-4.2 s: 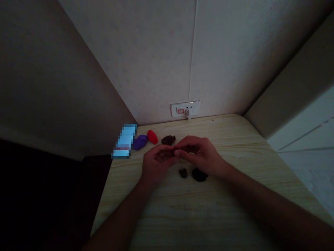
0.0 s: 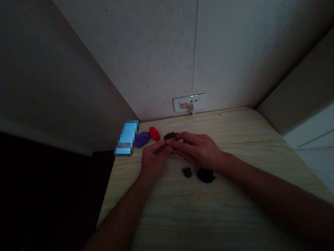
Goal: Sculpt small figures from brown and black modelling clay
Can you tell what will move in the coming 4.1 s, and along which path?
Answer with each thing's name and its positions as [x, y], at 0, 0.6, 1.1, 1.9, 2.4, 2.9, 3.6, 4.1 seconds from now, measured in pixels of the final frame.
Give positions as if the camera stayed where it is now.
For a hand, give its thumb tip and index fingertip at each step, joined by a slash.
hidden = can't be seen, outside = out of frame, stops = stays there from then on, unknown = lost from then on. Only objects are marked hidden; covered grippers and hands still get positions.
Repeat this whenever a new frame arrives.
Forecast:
small rounded piece of brown clay: hidden [173, 144] [172, 145] [171, 144] [169, 143] [162, 138] [168, 141] [161, 137]
left hand: [173, 146]/[172, 140] [171, 146]/[172, 137] [172, 145]/[171, 137] [170, 144]/[170, 134] [169, 142]/[170, 134] [163, 138]/[163, 132] [169, 141]/[169, 133] [162, 137]/[161, 132]
right hand: [175, 151]/[169, 144] [176, 151]/[169, 139] [176, 150]/[168, 140] [177, 150]/[166, 139] [178, 153]/[166, 137] [178, 156]/[163, 138] stops

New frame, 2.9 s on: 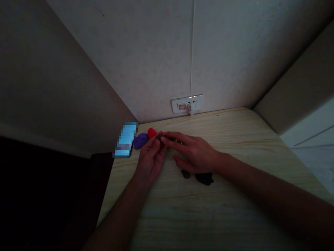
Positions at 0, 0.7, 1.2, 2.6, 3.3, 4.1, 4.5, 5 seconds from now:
small rounded piece of brown clay: [160, 139] [166, 142] [160, 138] [170, 140] [173, 141] [174, 144] stops
left hand: [161, 139]/[161, 133] [167, 142]/[167, 135] [160, 139]/[159, 133] [171, 145]/[168, 134] [173, 145]/[172, 139] [173, 146]/[172, 142] [176, 147]/[174, 140] [174, 146]/[176, 141]
right hand: [176, 157]/[161, 139] [176, 154]/[163, 137] [176, 158]/[161, 137] [174, 145]/[166, 140] [174, 141]/[169, 137] [176, 144]/[173, 138] stops

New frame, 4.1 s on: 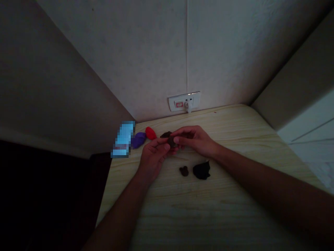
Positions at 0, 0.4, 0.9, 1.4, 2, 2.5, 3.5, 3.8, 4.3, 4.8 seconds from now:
left hand: [171, 145]/[169, 140] [174, 145]/[171, 138] [172, 144]/[173, 139] [173, 147]/[174, 139] [173, 146]/[176, 142] [173, 146]/[173, 142] [173, 145]/[174, 142] [172, 145]/[174, 142] [172, 146]/[171, 139] [172, 147]/[171, 142]
right hand: [173, 142]/[170, 137] [173, 140]/[170, 136] [173, 140]/[170, 136] [174, 143]/[170, 140] [175, 149]/[170, 143] [175, 150]/[169, 144] [175, 148]/[169, 141] stops

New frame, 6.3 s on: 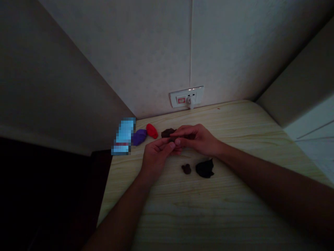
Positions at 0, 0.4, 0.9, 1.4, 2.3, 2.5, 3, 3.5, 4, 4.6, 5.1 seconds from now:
left hand: [176, 143]/[178, 139] [175, 142]/[174, 135] [174, 141]/[174, 135] [174, 142]/[172, 136] [174, 142]/[173, 137] [175, 143]/[173, 138] [175, 144]/[170, 137] [174, 143]/[170, 137] [177, 146]/[171, 137] [177, 145]/[172, 138] [177, 145]/[172, 139]

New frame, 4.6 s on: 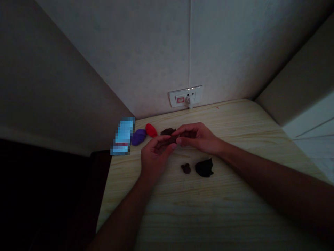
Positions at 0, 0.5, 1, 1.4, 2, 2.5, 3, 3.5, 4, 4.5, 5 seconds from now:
small rounded piece of brown clay: [173, 139] [174, 140] [174, 140] [174, 140] [172, 138] [171, 138] [171, 140] [170, 138] [170, 136] [167, 135] [171, 138]
left hand: [177, 144]/[171, 138] [177, 145]/[172, 139] [175, 144]/[172, 139] [174, 143]/[172, 139] [172, 141]/[171, 137] [169, 139]/[171, 136] [169, 139]/[171, 137] [168, 138]/[170, 136] [167, 137]/[169, 136] [166, 136]/[167, 135] [169, 138]/[170, 143]
right hand: [177, 143]/[172, 136] [177, 143]/[172, 137] [177, 145]/[172, 138] [177, 145]/[172, 137] [177, 140]/[173, 134] [175, 141]/[170, 132] [175, 144]/[168, 136] [175, 144]/[166, 132] [175, 146]/[165, 130] [175, 151]/[164, 130] [173, 151]/[166, 132]

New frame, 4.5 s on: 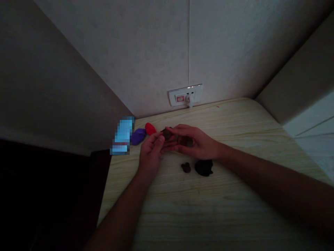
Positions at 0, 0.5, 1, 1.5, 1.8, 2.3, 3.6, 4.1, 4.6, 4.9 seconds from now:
small rounded piece of brown clay: [166, 135] [171, 138] [170, 141] stops
left hand: [166, 135]/[167, 134] [169, 138]/[170, 142] [169, 138]/[169, 135] [173, 143]/[169, 138] [175, 144]/[167, 133] [175, 145]/[167, 134] [172, 142]/[169, 136] [171, 142]/[168, 136] [171, 140]/[172, 138] [170, 138]/[171, 138]
right hand: [175, 150]/[164, 129] [173, 151]/[166, 131] [173, 150]/[162, 133] [173, 150]/[166, 135] [174, 151]/[169, 137] [174, 152]/[166, 141] [175, 151]/[167, 136] stops

